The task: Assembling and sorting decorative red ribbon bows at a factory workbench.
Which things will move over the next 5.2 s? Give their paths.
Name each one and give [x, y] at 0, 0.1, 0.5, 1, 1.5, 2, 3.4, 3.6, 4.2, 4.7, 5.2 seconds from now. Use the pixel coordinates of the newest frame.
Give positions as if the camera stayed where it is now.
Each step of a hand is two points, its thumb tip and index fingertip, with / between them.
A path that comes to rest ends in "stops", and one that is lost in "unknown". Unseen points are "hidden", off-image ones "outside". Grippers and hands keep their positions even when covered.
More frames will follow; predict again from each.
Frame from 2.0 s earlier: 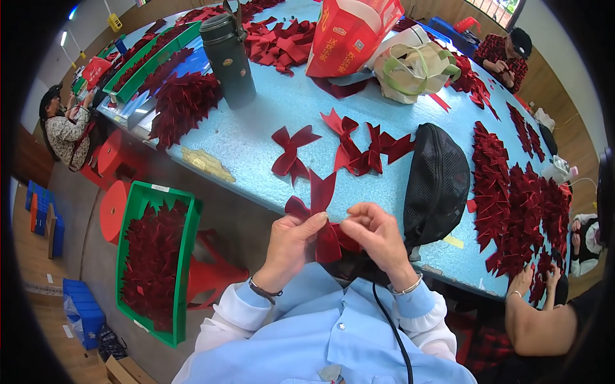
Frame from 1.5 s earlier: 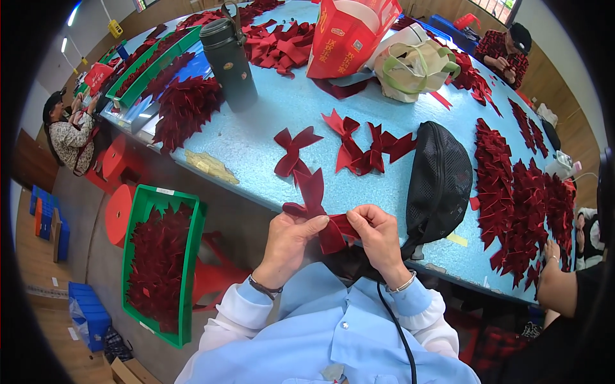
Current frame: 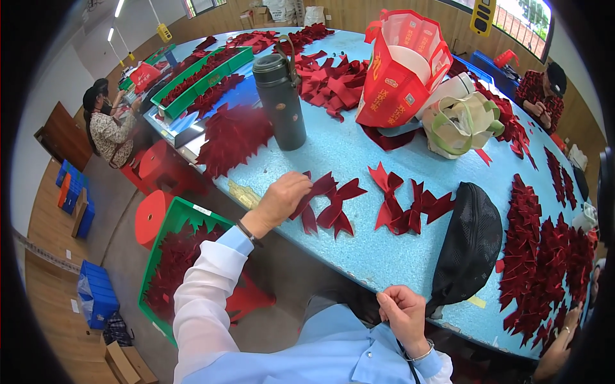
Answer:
dark red ribbon bow: [389, 199] [389, 199] [389, 199] [389, 199] [389, 199] [389, 199] [420, 200] [424, 202] [430, 191] [435, 216] [417, 212]
left hand: [307, 190]/[309, 181] [305, 195]/[308, 183] [304, 191]/[308, 165] [308, 198]/[310, 171] [331, 199]/[340, 186] [352, 199]/[366, 185] [459, 206]/[455, 206] [458, 203]/[454, 204] [452, 184]/[447, 184] [421, 214]/[428, 212] [418, 204]/[403, 189]

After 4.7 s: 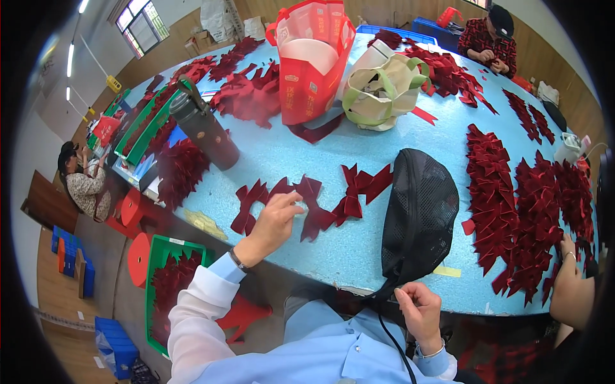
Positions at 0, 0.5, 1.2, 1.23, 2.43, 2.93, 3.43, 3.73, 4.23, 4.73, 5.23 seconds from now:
dark red ribbon bow: [313, 208] [303, 208] [354, 268] [355, 274] [308, 291] [294, 292] [292, 287] [288, 285] [276, 286] [261, 299] [275, 295]
left hand: [296, 211]/[302, 207] [297, 200]/[286, 189] [333, 274]/[327, 240] [336, 283]/[331, 248] [289, 288]/[297, 289] [278, 284]/[283, 285] [256, 266]/[264, 257] [274, 291]/[281, 277] [269, 286]/[274, 280] [258, 302]/[264, 294] [269, 295]/[277, 293]
right hand: [399, 292]/[402, 295] [387, 292]/[390, 295] [366, 283]/[370, 278] [364, 280]/[367, 275] [316, 283]/[318, 280] [303, 281]/[302, 276] [304, 277]/[302, 273] [301, 276]/[300, 272] [292, 275]/[292, 273] [290, 275]/[288, 274] [278, 282]/[277, 280]

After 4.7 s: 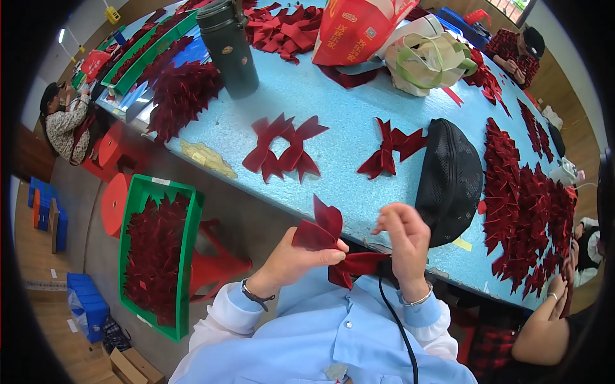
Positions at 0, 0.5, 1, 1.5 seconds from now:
dark red ribbon bow: [334, 250] [352, 243] [351, 246] [343, 247]
left hand: [339, 253]/[341, 241] [347, 242]/[355, 240] [345, 239]/[350, 249] [338, 240]/[342, 249]
right hand: [387, 213]/[380, 212] [363, 223]/[358, 221] [365, 219]/[356, 221] [371, 210]/[365, 212]

